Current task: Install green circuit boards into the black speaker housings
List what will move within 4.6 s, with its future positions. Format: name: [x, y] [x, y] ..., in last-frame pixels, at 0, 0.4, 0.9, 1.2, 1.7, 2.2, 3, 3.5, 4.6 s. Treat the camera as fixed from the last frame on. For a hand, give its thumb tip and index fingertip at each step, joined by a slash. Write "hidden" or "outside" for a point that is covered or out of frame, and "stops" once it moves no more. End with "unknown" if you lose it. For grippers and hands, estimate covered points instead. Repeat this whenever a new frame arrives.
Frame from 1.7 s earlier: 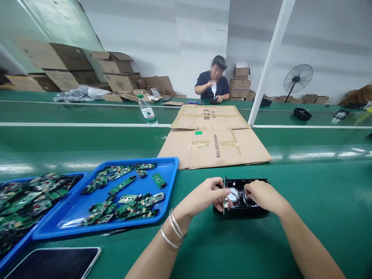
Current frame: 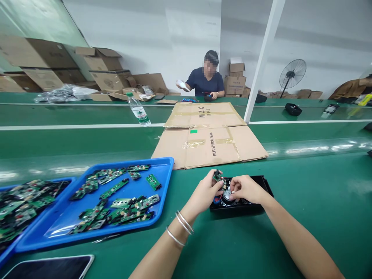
green circuit board: [219, 180] [220, 181] [225, 183] [229, 184] [231, 186] [228, 183] [223, 183] [229, 191] [228, 184]
left hand: [225, 181]/[224, 176] [225, 182]/[227, 175] [227, 186]/[229, 172] [229, 188]/[231, 178] [231, 188]/[233, 186] [227, 186]/[232, 183] [226, 186]/[228, 183] [233, 192]/[229, 187] [232, 187]/[231, 178]
right hand: [229, 199]/[232, 194] [229, 190]/[229, 197] [230, 191]/[231, 197] [232, 195]/[234, 199] [233, 197]/[238, 201] [231, 190]/[234, 189] [235, 191]/[232, 182] [239, 182]/[237, 183] [237, 190]/[240, 195]

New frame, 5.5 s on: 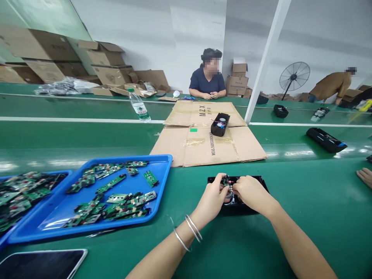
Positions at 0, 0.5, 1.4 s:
green circuit board: [226, 183] [227, 184] [232, 192]
left hand: [230, 186]/[230, 179] [229, 186]/[232, 181] [230, 181]/[219, 186]
right hand: [235, 189]/[237, 195] [231, 190]/[233, 187] [240, 215]/[227, 175]

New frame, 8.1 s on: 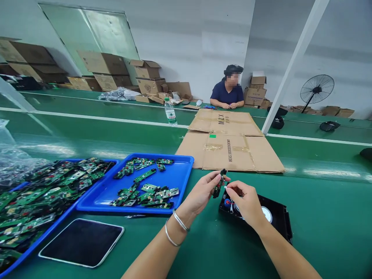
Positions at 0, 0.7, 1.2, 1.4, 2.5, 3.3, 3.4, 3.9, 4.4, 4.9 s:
green circuit board: [220, 183] [227, 179] [227, 182] [229, 184] [224, 183] [224, 189] [224, 187] [210, 180] [241, 201] [245, 192]
left hand: [224, 175]/[227, 175] [228, 183]/[228, 176] [229, 186]/[231, 179] [233, 188]/[235, 178] [231, 189]/[230, 180] [226, 191]/[232, 182] [226, 191]/[230, 182] [217, 182]/[213, 189] [246, 200]/[246, 202] [251, 196]/[248, 192]
right hand: [227, 188]/[226, 193] [232, 184]/[234, 193] [233, 186]/[234, 195] [235, 186]/[233, 193] [244, 183]/[236, 181] [236, 190]/[230, 190] [238, 191]/[231, 191] [260, 212]/[253, 209] [248, 205]/[247, 210] [258, 203]/[256, 201]

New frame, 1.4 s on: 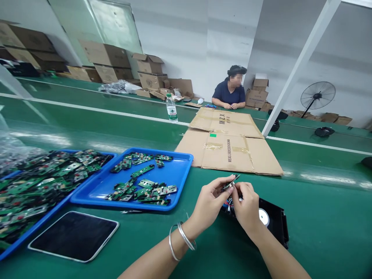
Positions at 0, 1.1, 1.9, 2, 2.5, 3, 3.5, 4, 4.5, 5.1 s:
green circuit board: [229, 184] [224, 183] [224, 189] [223, 187] [210, 179] [240, 202] [244, 193] stops
left hand: [234, 189]/[236, 179] [231, 189]/[230, 180] [226, 191]/[232, 182] [226, 191]/[230, 182] [217, 181]/[212, 189] [245, 201]/[245, 203] [250, 197]/[246, 193] stops
right hand: [234, 187]/[232, 194] [244, 184]/[236, 182] [236, 190]/[229, 190] [238, 192]/[231, 191] [258, 214]/[250, 210] [246, 207]/[244, 211] [256, 205]/[254, 203] [251, 204]/[251, 207] [252, 203]/[254, 207] [250, 203]/[255, 208]

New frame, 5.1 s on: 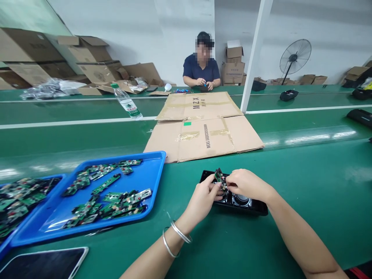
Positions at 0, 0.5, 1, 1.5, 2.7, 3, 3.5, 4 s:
left hand: [224, 183]/[225, 177] [224, 184]/[223, 182] [221, 183]/[222, 179] [221, 182]/[222, 178] [221, 183]/[222, 179] [219, 181]/[220, 180] [220, 177]/[217, 176] [221, 181]/[221, 179]
right hand: [228, 186]/[233, 190] [227, 186]/[230, 189] [225, 184]/[230, 188] [226, 185]/[229, 189] [226, 184]/[230, 186] [230, 184]/[233, 185] [231, 194]/[234, 196] [231, 185]/[233, 186]

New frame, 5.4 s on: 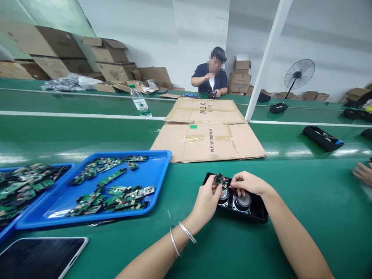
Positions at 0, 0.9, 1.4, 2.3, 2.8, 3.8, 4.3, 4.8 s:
black speaker housing: [235, 198] [235, 198] [235, 198] [235, 198] [235, 198] [234, 202] [266, 195] [299, 187]
green circuit board: [221, 181] [222, 182] [224, 184] [224, 185] [225, 185] [221, 190] hidden hidden
green circuit board: hidden hidden hidden hidden hidden hidden [142, 194] [146, 170]
left hand: [223, 184]/[224, 182] [225, 185]/[225, 178] [226, 188]/[229, 185] [225, 188]/[228, 184] [226, 189]/[227, 183] [215, 177]/[211, 188] [148, 190]/[152, 182] [149, 173]/[151, 172]
right hand: [229, 186]/[234, 189] [232, 189]/[235, 194] [231, 193]/[232, 199] [229, 191]/[230, 193] [230, 192]/[232, 194] [234, 222]/[226, 179] unknown

